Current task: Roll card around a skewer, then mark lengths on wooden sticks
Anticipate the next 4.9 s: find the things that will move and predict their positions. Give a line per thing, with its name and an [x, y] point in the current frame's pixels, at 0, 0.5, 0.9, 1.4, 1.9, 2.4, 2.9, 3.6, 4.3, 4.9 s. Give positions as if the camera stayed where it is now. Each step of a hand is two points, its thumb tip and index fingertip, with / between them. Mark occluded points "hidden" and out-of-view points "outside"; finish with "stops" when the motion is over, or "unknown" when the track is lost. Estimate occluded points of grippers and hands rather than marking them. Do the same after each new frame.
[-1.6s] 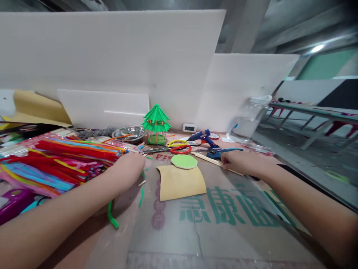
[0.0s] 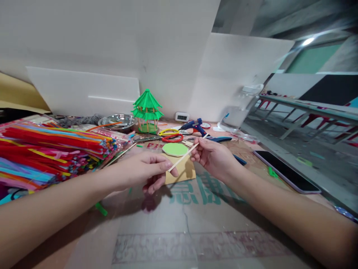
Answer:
long wooden stick: [189, 152] [188, 150] [183, 155] [184, 166] [213, 139] [190, 150] [189, 166] [206, 188] stops
tan card sheet: [180, 171] [180, 171] [180, 171] [180, 171] [180, 171] [175, 179] [172, 173] stops
bagged bundle of pipe cleaners: [62, 138] [62, 138] [62, 138] [62, 138] [62, 138] [62, 138] [67, 134] [73, 128] [64, 118] [55, 113]
pink pen: hidden hidden hidden hidden hidden hidden hidden [111, 158] [111, 158] [104, 155]
left hand: [178, 164]/[172, 178] [181, 171]/[166, 181] [167, 143]/[169, 141] [165, 142]/[167, 145] [169, 155]/[168, 160] [170, 184]/[174, 168] [114, 155]/[127, 133] [96, 135]/[101, 130] [85, 126]/[85, 124] [80, 123]/[80, 123]
right hand: [194, 138]/[195, 143] [191, 140]/[190, 146] [182, 156]/[177, 167] [178, 163]/[170, 164] [196, 141]/[188, 147] [179, 166]/[181, 173] [197, 168]/[206, 174] [146, 144]/[151, 148] [126, 141]/[127, 139] [102, 158]/[97, 158]

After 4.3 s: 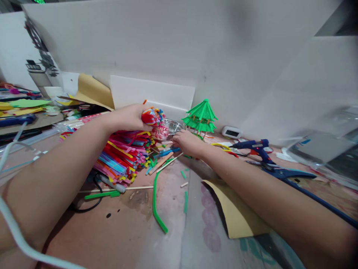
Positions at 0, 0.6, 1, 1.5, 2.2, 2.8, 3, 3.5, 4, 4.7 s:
long wooden stick: [300, 252] [300, 252] [300, 252] [300, 252] [300, 252] [300, 252] [300, 252] [300, 252] [313, 210] [278, 185]
tan card sheet: [238, 211] [238, 211] [238, 211] [238, 211] [238, 211] [238, 211] [238, 211] [238, 211] [247, 212] [242, 215]
bagged bundle of pipe cleaners: [137, 119] [130, 113] [131, 125] stops
loose bundle of pipe cleaners: [117, 155] [117, 155] [114, 161] [106, 131] [108, 143] [109, 141] [110, 140] [113, 144] stops
pink pen: [161, 162] [156, 159] [159, 162] [162, 144] [157, 136] hidden hidden hidden hidden hidden
left hand: [153, 129]/[152, 127] [150, 126]/[147, 125] [134, 154]/[144, 139] [125, 120]/[130, 115] [141, 149]/[148, 137] unknown
right hand: [174, 148]/[174, 146] [157, 162]/[152, 160] [165, 161]/[163, 165] [164, 153]/[158, 150] [150, 154]/[170, 162] [39, 77]/[64, 73] [117, 113]/[120, 105] [299, 200]/[289, 203] [302, 211]/[290, 216] [259, 205]/[258, 215]

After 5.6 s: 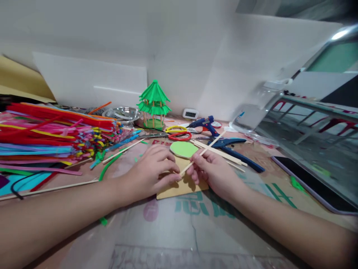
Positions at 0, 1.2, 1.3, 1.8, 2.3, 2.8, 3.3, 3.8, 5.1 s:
long wooden stick: [202, 153] [212, 148] [211, 149] [211, 149] [213, 146] [213, 148] [212, 150] [213, 150] [218, 151]
left hand: [182, 176]/[178, 176] [177, 171]/[178, 176] [178, 173]/[179, 177] [180, 177]/[181, 178] [179, 171]/[179, 172] [173, 169]/[175, 173] [176, 171]/[176, 173] [160, 150]/[159, 157] [176, 169]/[176, 175]
right hand: [190, 153]/[193, 161] [194, 154]/[195, 161] [193, 154]/[195, 161] [191, 158]/[193, 164] [193, 154]/[195, 161] [195, 155]/[196, 162] [191, 155]/[194, 161] [199, 156]/[199, 164] [198, 159]/[195, 166]

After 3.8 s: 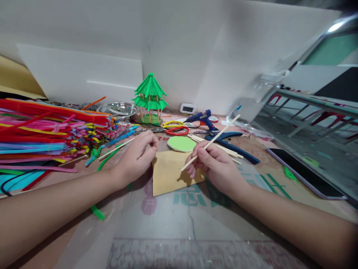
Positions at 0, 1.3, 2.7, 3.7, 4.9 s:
long wooden stick: [210, 143] [215, 143] [205, 140] [211, 135] [200, 140]
tan card sheet: [175, 172] [175, 177] [180, 179] stops
left hand: [157, 145]/[156, 152] [174, 163]/[174, 169] [173, 174]/[179, 167] [170, 174]/[177, 164] [173, 182]/[180, 164]
right hand: [196, 150]/[196, 158] [195, 153]/[193, 159] [195, 144]/[193, 155] [191, 146]/[194, 152] [187, 158]/[187, 165]

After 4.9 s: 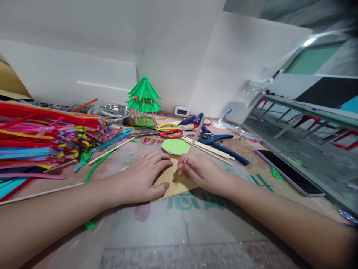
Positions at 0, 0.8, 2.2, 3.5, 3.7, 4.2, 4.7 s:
long wooden stick: [192, 143] [190, 148] [190, 151] [192, 148] [197, 142] [204, 144] hidden
left hand: [167, 186]/[173, 167] [167, 185]/[174, 168] [171, 173]/[171, 172] [168, 186]/[174, 172] stops
right hand: [181, 161]/[180, 169] [180, 164]/[180, 171] [183, 150]/[183, 160] [183, 159]/[182, 165] [184, 159]/[183, 165] [208, 149]/[216, 154] [178, 142]/[175, 144]

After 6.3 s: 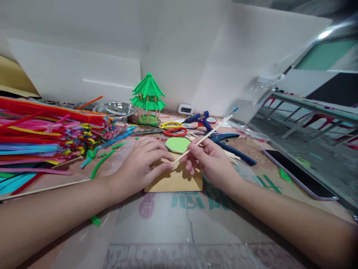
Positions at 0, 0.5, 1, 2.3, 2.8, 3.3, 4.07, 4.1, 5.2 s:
thin wooden stick: [202, 140] [208, 143] [188, 157] [147, 165] [148, 163] [154, 144] stops
red and yellow scissors: [168, 130] [168, 130] [168, 130] [163, 130] [166, 129] [212, 141] [203, 156] stops
left hand: [173, 164]/[173, 163] [170, 159]/[170, 159] [168, 174]/[185, 175] [166, 165]/[162, 168] [167, 165]/[163, 168] [163, 141]/[166, 145] [157, 144]/[173, 143] [156, 145]/[173, 144] [158, 145]/[170, 145]
right hand: [187, 143]/[191, 148] [192, 144]/[195, 149] [184, 159]/[183, 167] [180, 132]/[167, 126] [184, 128]/[169, 117] [202, 150]/[204, 131] [197, 164]/[198, 150] [197, 164]/[198, 150] [195, 171]/[199, 151]

